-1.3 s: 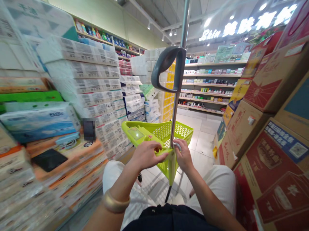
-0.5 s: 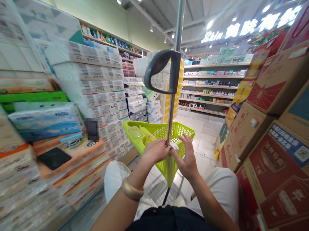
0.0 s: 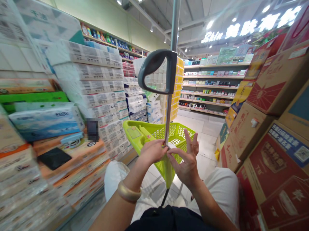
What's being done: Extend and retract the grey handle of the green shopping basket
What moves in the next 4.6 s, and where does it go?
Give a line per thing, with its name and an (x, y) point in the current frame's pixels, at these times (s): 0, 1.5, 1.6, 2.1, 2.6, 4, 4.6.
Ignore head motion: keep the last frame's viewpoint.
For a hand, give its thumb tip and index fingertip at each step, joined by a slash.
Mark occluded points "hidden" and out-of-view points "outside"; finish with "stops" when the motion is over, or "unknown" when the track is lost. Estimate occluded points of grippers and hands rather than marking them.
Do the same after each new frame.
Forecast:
small white wipe: (168, 150) (175, 152) (173, 152) (172, 156) (171, 157) (173, 156) (177, 153)
left hand: (168, 146)/(166, 145) (167, 154)/(165, 155) stops
right hand: (170, 153)/(168, 154) (175, 155)/(171, 148) (174, 156)/(169, 148) (172, 158)/(167, 150) (171, 159)/(166, 150) (173, 158)/(168, 150) (175, 154)/(170, 148)

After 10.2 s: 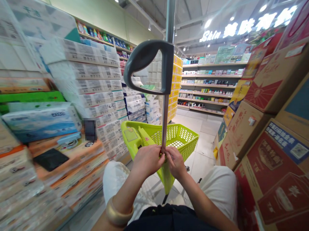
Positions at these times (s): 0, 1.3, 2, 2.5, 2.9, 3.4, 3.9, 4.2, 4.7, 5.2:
green shopping cart with grey handle: (162, 143) (161, 146) (162, 146) (167, 146) (168, 144) (165, 144) (159, 147) stops
small white wipe: hidden (163, 157) (163, 155) (164, 153) hidden hidden hidden hidden hidden (169, 156)
left hand: (164, 154)/(162, 155) (158, 162)/(152, 161) (154, 159)/(152, 158) (158, 153)/(154, 152) (174, 165)/(182, 149) (174, 166)/(175, 150) (167, 161)/(167, 158) stops
right hand: (167, 153)/(161, 152) (166, 157)/(160, 156) (165, 156)/(159, 155) (164, 154)/(158, 153) (169, 152)/(164, 152) (174, 150)/(168, 149) (170, 154)/(166, 153) stops

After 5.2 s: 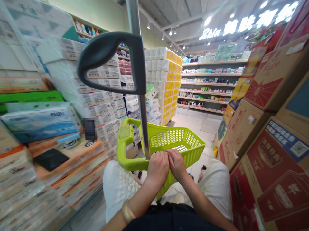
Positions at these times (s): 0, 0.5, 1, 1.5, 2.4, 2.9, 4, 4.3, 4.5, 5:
small white wipe: (169, 155) (170, 153) (173, 152) (174, 151) (174, 151) (171, 152) (169, 154) (170, 154) stops
right hand: (169, 155)/(164, 152) (172, 154)/(167, 151) (174, 152)/(169, 150) (175, 153)/(170, 149) (174, 153)/(169, 150) (173, 154)/(167, 150) (170, 155)/(164, 151) (170, 155)/(165, 151) (171, 154)/(166, 151) (173, 153)/(168, 150)

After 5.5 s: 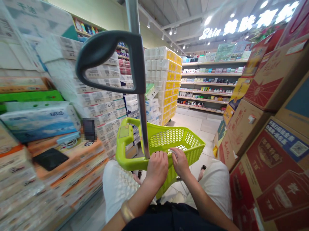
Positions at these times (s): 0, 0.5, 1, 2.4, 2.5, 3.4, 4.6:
green shopping cart with grey handle: (158, 147) (159, 147) (159, 147) (161, 148) (163, 148) (165, 148) (161, 150)
small white wipe: (171, 151) (173, 152) (172, 152) (167, 153) (168, 154) (178, 154) hidden
left hand: (164, 162)/(165, 160) (164, 162)/(165, 160) (164, 161)/(165, 159) (163, 164)/(163, 159) (163, 163)/(162, 159) (166, 164)/(167, 153) (166, 166)/(167, 159)
right hand: (173, 153)/(168, 149) (173, 152)/(168, 149) (172, 153)/(167, 150) (169, 155)/(164, 152) (166, 157)/(160, 153) (178, 154)/(175, 151) (171, 159)/(167, 156)

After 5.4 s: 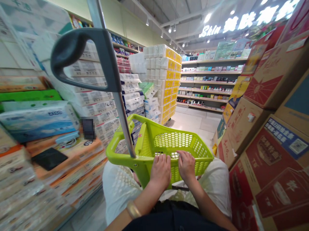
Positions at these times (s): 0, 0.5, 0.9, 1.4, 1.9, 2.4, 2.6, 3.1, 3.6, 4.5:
small white wipe: (179, 155) (178, 155) (179, 155) (177, 155) (177, 154) (178, 154) (177, 155) (172, 157) (178, 155) (173, 157)
right hand: (180, 156)/(176, 153) (180, 156)/(175, 153) (180, 156)/(175, 152) (178, 156)/(174, 153) (179, 156)/(174, 153) (179, 156)/(175, 153) (173, 159)/(168, 155) (174, 158)/(169, 155) (179, 156)/(175, 154) (175, 157)/(170, 155)

